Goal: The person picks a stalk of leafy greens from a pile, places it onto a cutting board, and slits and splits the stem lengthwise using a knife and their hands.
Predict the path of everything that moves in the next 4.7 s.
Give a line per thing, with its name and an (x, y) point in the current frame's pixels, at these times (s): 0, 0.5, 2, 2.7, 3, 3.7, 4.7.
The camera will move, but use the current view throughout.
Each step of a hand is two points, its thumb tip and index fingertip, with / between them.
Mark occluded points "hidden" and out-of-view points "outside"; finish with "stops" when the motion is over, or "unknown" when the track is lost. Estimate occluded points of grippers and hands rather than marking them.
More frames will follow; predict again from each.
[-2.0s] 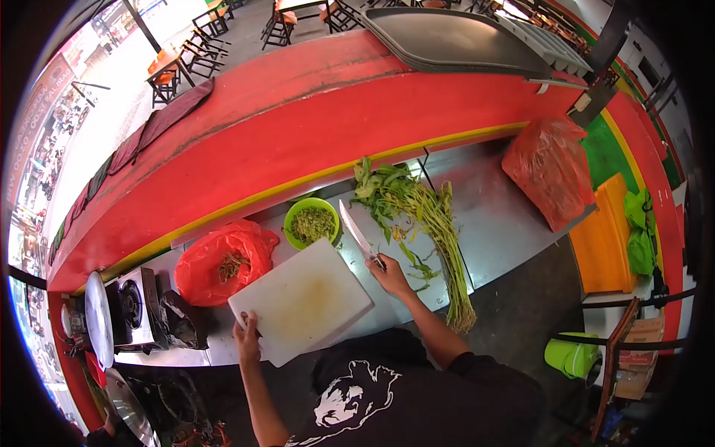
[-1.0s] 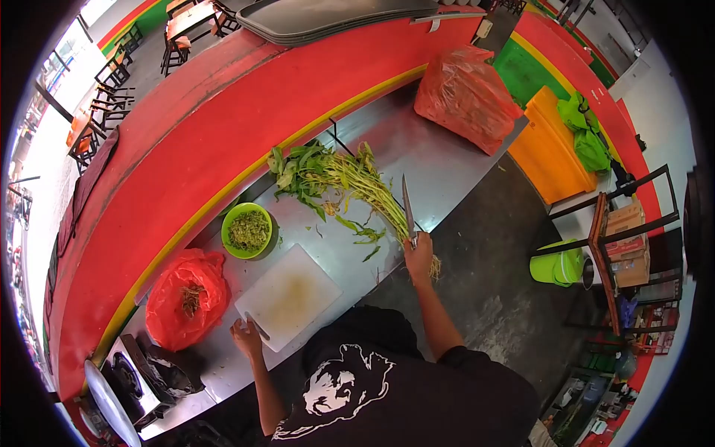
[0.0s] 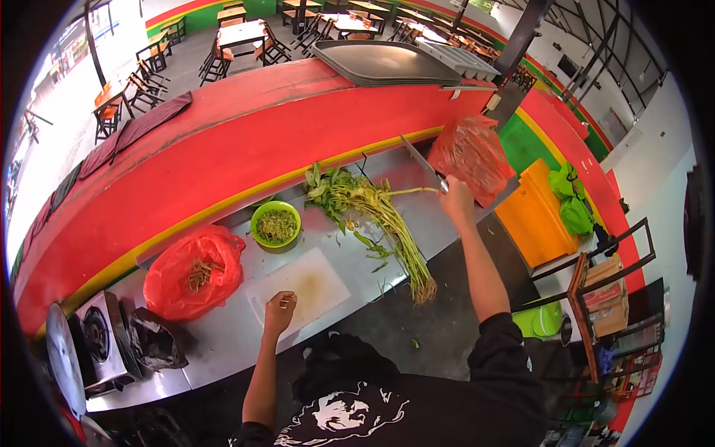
large kitchen knife: (427, 167) (438, 147) (473, 158) (481, 148) (487, 132) (506, 121) (540, 113)
single stalk of leafy greens: (408, 191) (405, 180) (446, 177) (441, 171) (444, 157) (439, 156) (448, 144)
left hand: (294, 295)/(293, 291) (287, 306)/(286, 303) (361, 172)/(361, 182) (352, 188)/(352, 190) (378, 185)/(369, 184) (381, 180)/(372, 178) (389, 178)/(375, 174)
right hand: (441, 187)/(448, 183) (445, 171)/(454, 167) (482, 182)/(491, 182) (485, 173)/(493, 176) (490, 156)/(495, 160) (507, 147)/(511, 149) (531, 134)/(540, 141)

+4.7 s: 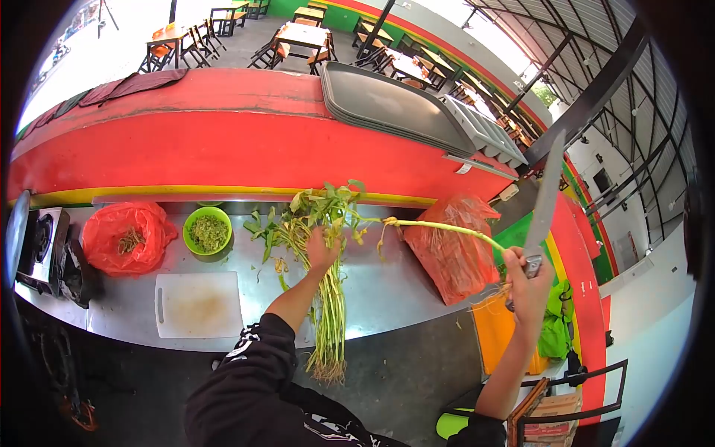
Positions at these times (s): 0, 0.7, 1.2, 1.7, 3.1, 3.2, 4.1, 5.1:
large kitchen knife: (541, 221) (587, 239) (554, 235) (294, 244) (224, 324) (224, 327) (216, 338) (212, 329)
single stalk of leafy greens: (404, 222) (417, 245) (355, 270) (192, 294) (146, 317) stops
left hand: (338, 235)/(324, 224) (342, 223)/(339, 223) (298, 253)/(316, 257) (130, 277)/(154, 269) (181, 316)/(178, 303) (191, 315)/(189, 304) (206, 314)/(209, 312) (204, 311)/(208, 307)
right hand: (514, 249)/(525, 263) (541, 278)/(555, 290) (507, 271)/(523, 278) (280, 284)/(292, 284) (223, 345)/(230, 344) (223, 350)/(230, 347) (217, 361)/(223, 348) (217, 350)/(222, 337)

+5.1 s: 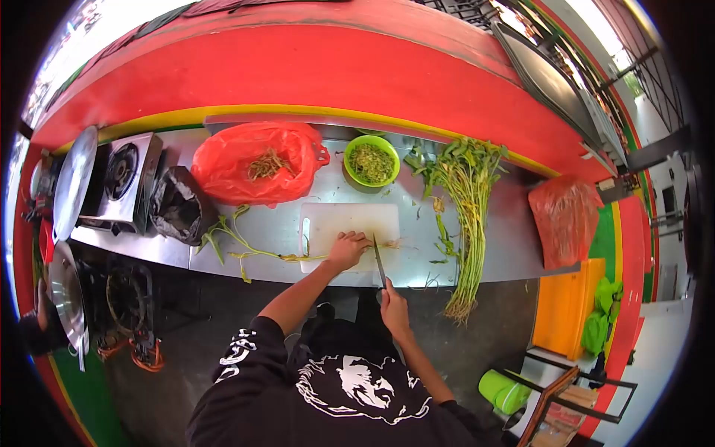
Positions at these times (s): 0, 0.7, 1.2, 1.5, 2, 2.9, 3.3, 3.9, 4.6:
large kitchen knife: (380, 266) (374, 235) (400, 259) (402, 270) (383, 272) (390, 281) (390, 275) (404, 275) (391, 271)
single stalk of leafy greens: (293, 258) (293, 258) (290, 258) (290, 257) (290, 257) (310, 215) (317, 214) stops
root end of the stalk: hidden (391, 245) (388, 246) (386, 236) (268, 166) hidden hidden hidden hidden
left hand: (367, 246)/(371, 242) (367, 247)/(371, 243) (378, 245)/(378, 239) (375, 237)/(373, 233) (262, 173)/(261, 166) (361, 272)/(364, 264) (368, 270)/(356, 262) (369, 257)/(362, 258) (299, 182)/(295, 181)
right hand: (385, 288)/(389, 275) (377, 258)/(381, 243) (400, 282)/(404, 270) (401, 295)/(404, 283) (387, 294)/(390, 281) (390, 302)/(394, 291) (390, 297)/(394, 285) (404, 294)/(407, 284) (393, 295)/(395, 283)

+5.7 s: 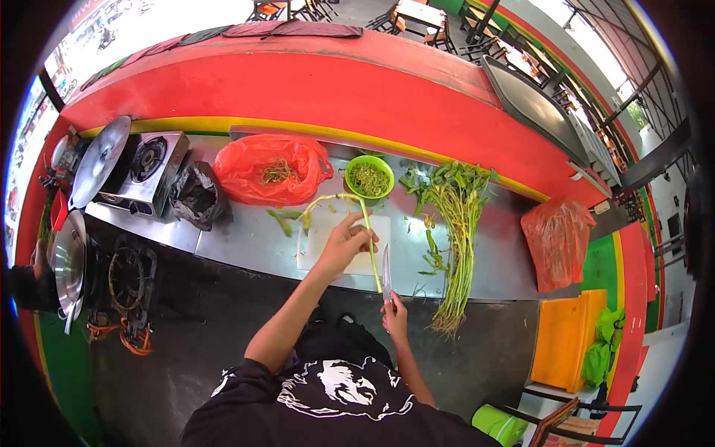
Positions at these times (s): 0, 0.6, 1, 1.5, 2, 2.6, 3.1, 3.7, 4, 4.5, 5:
large kitchen knife: (387, 277) (391, 282) (386, 280) (382, 256) (363, 237) (382, 235) (386, 238) (363, 233) (363, 229) (386, 237) (398, 263)
single stalk of leafy greens: (355, 201) (361, 242) (357, 244) (357, 249) (353, 245) (337, 239) (335, 237) (345, 238) (346, 234) (347, 240) (370, 244)
left hand: (369, 231)/(371, 214) (349, 283)/(351, 278) (355, 270)/(357, 272) (354, 274)/(356, 274) (349, 270)/(350, 271) (332, 253)/(338, 253) (329, 250)/(328, 244) (338, 258)/(339, 257) (338, 257)/(339, 256) (342, 258)/(344, 257) (374, 253)/(375, 252)
right hand: (386, 298)/(390, 288) (391, 301)/(394, 290) (387, 300)/(390, 290) (369, 274)/(369, 279) (353, 257)/(353, 264) (365, 245)/(363, 256) (369, 253)/(374, 257) (350, 243)/(349, 252) (350, 242)/(351, 252) (373, 252)/(371, 258) (374, 278)/(377, 283)

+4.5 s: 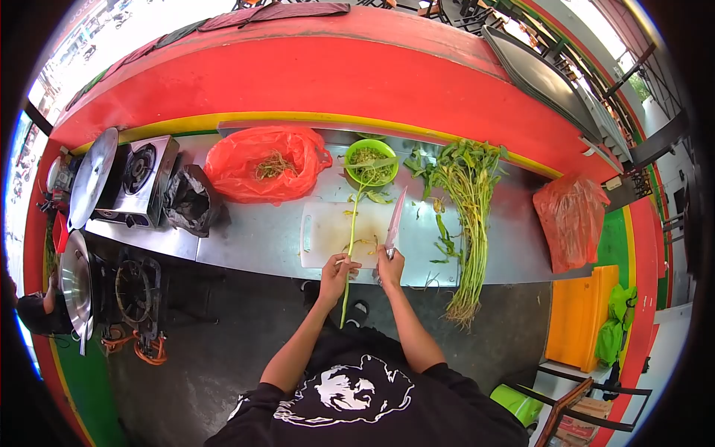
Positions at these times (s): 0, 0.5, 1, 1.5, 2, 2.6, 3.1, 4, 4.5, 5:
large kitchen knife: (393, 227) (407, 256) (419, 260) (420, 260) (410, 263) (412, 269) (401, 263) (420, 267) (430, 269) (422, 271)
single stalk of leafy greens: (352, 235) (377, 237) (380, 233) (379, 232) (369, 234) (363, 239) (366, 233) (380, 231) (390, 227) (388, 231)
yellowed leaf trimmings: (363, 240) (363, 240) (363, 240) (363, 240) (363, 240) (363, 240) (363, 240) (363, 231) (379, 226) (383, 228)
left hand: (348, 256)/(350, 254) (382, 247)/(383, 245) (379, 224)/(379, 228) (364, 235)/(354, 239) (363, 217)/(359, 220) (359, 227)/(357, 226) (366, 231)/(363, 230) (354, 246)/(347, 231) (386, 253)/(372, 231) (376, 244)/(376, 240)
right hand: (381, 244)/(379, 251) (383, 274)/(387, 278) (395, 275)/(400, 282) (396, 275)/(402, 282) (389, 286)/(396, 291) (393, 288)/(401, 294) (383, 287)/(389, 291) (398, 281)/(405, 285) (406, 280)/(411, 285) (401, 284)/(407, 289)

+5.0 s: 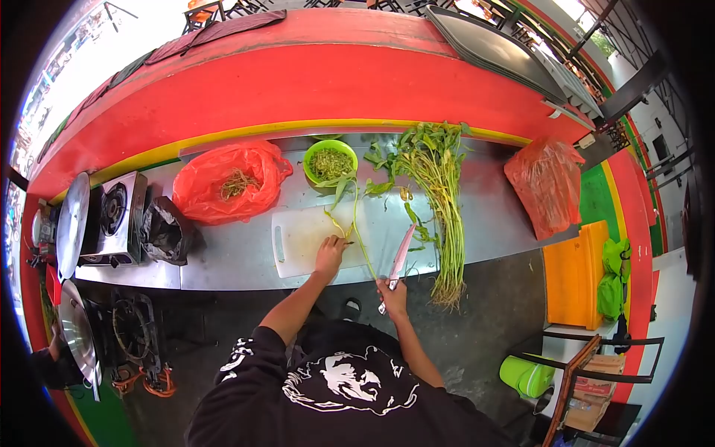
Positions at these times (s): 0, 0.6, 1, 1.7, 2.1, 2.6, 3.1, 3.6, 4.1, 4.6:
large kitchen knife: (398, 263) (356, 253) (337, 247) (350, 272) (342, 285) (329, 289) stops
single stalk of leafy greens: (356, 228) (334, 228) (324, 219) (315, 227) (312, 256) (315, 262) stops
yellowed leaf trimmings: (340, 230) (213, 168) hidden hidden hidden hidden hidden hidden hidden hidden
left hand: (347, 243)/(346, 239) (231, 176)/(224, 173) (285, 212)/(284, 205) (317, 223)/(317, 221) (310, 258)/(311, 259) (313, 261)/(313, 260) stops
right hand: (378, 278)/(385, 283) (343, 279)/(351, 280) (321, 272)/(324, 274) (329, 290)/(334, 296) (345, 299)/(344, 309) (339, 294)/(331, 307) stops

